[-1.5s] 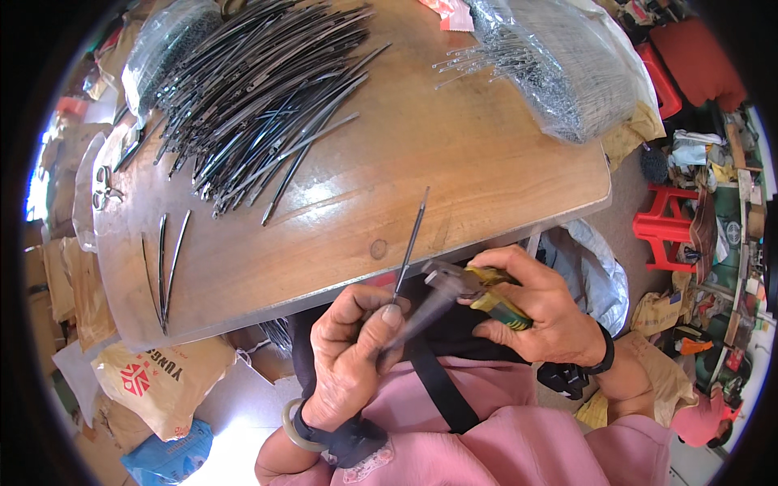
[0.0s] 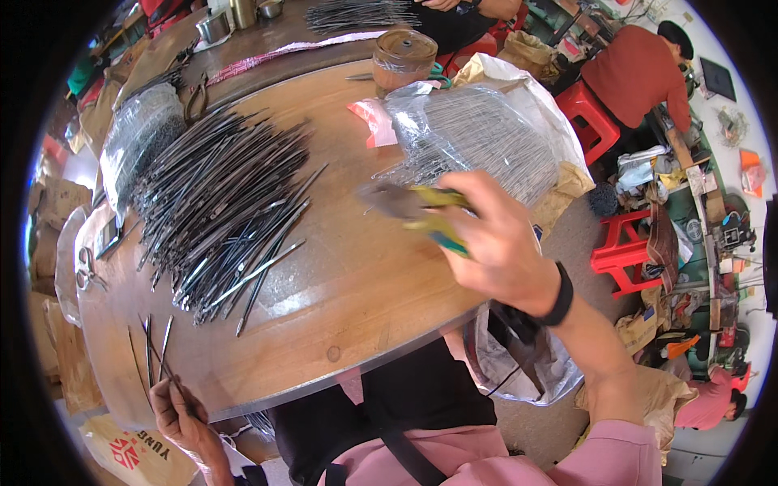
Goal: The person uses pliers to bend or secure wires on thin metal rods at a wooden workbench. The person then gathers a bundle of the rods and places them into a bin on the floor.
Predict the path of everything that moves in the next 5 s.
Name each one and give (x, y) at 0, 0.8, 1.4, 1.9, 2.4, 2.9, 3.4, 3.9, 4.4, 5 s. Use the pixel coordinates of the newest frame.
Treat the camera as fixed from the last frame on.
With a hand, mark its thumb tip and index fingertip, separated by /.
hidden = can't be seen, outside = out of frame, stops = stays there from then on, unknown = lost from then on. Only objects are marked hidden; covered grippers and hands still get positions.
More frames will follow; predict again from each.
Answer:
yellow-green handled pliers: (423, 210) (649, 258) (541, 271) (506, 284) (468, 311) (374, 361) (372, 389) (424, 380) (396, 395) (375, 361)
hinged dark metal rod: (164, 364) (201, 349) (201, 349) (201, 349) (201, 349) (201, 349) (201, 349) (201, 349) (201, 349) hidden
hinged dark metal rod: (261, 282) (254, 321) (300, 345) (310, 353) (317, 357) (343, 383) (349, 371) (387, 423) (375, 422) (206, 346)
thin silver wire: hidden (544, 219) (413, 364) (404, 370) (405, 377) (378, 396) hidden hidden hidden hidden
left hand: (177, 381)/(180, 377) (230, 366)/(232, 371) (352, 401)/(352, 389) (353, 408)/(347, 408) (363, 416)/(357, 418) (361, 424)/(364, 412) (376, 401)/(381, 405) (358, 401)/(361, 396) (347, 404)/(349, 399) (196, 390)/(175, 364)
right hand: (443, 232)/(439, 213) (592, 253)/(595, 241) (508, 324)/(505, 309) (460, 332)/(464, 314) (448, 344)/(447, 334) (416, 370)/(405, 359) (413, 382)/(396, 376) (436, 394)/(429, 377) (417, 418)/(409, 396) (367, 395)/(376, 371)

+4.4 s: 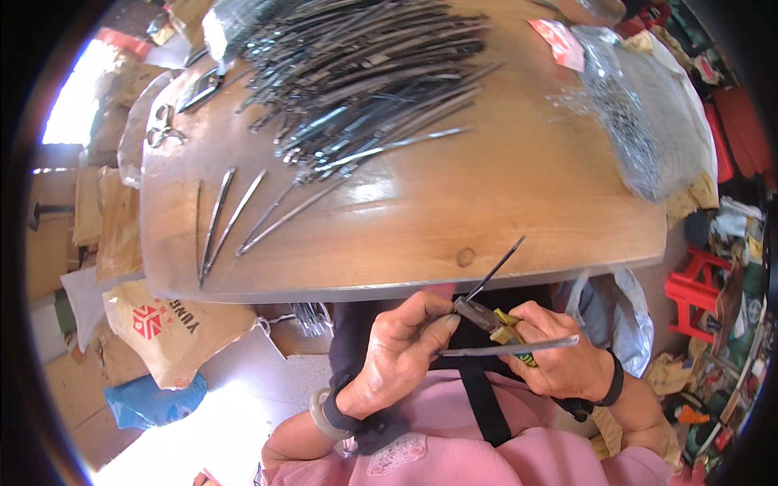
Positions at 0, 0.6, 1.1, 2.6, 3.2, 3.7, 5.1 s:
yellow-green handled pliers: (497, 328) (505, 280) (502, 277) (679, 231) (578, 269) (565, 274) (494, 306)
hinged dark metal rod: (474, 351) (296, 213) hidden hidden hidden hidden hidden
hinged dark metal rod: (395, 146) (395, 146) (395, 146) (430, 233) (481, 270) (466, 279) (425, 298)
thin silver wire: hidden hidden hidden (575, 272) (511, 317) (503, 324) hidden
left hand: (451, 321)/(456, 317) (262, 263)/(245, 228) (221, 257)/(212, 242) (443, 328)/(453, 279) (468, 338)/(466, 333) (458, 344)/(457, 339) (450, 351)/(470, 341)
right hand: (507, 360)/(511, 333) (482, 317)/(498, 292) (482, 320)/(493, 296) (664, 264)/(656, 252) (546, 309)/(553, 300) (544, 318)/(546, 304) (532, 331)/(528, 315)

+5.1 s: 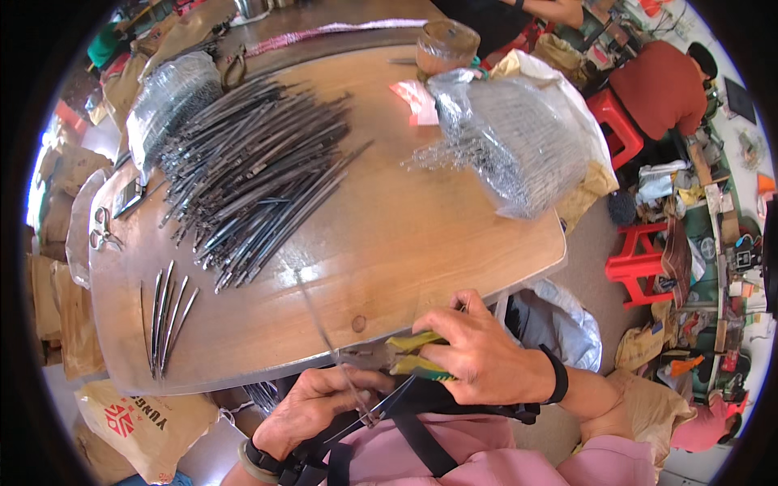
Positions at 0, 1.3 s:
yellow-green handled pliers: (395, 356) (354, 358)
hinged dark metal rod: (338, 362) (308, 356)
left hand: (370, 402)/(386, 390) (304, 362)/(305, 364)
right hand: (438, 369)/(428, 356) (387, 389)/(387, 361)

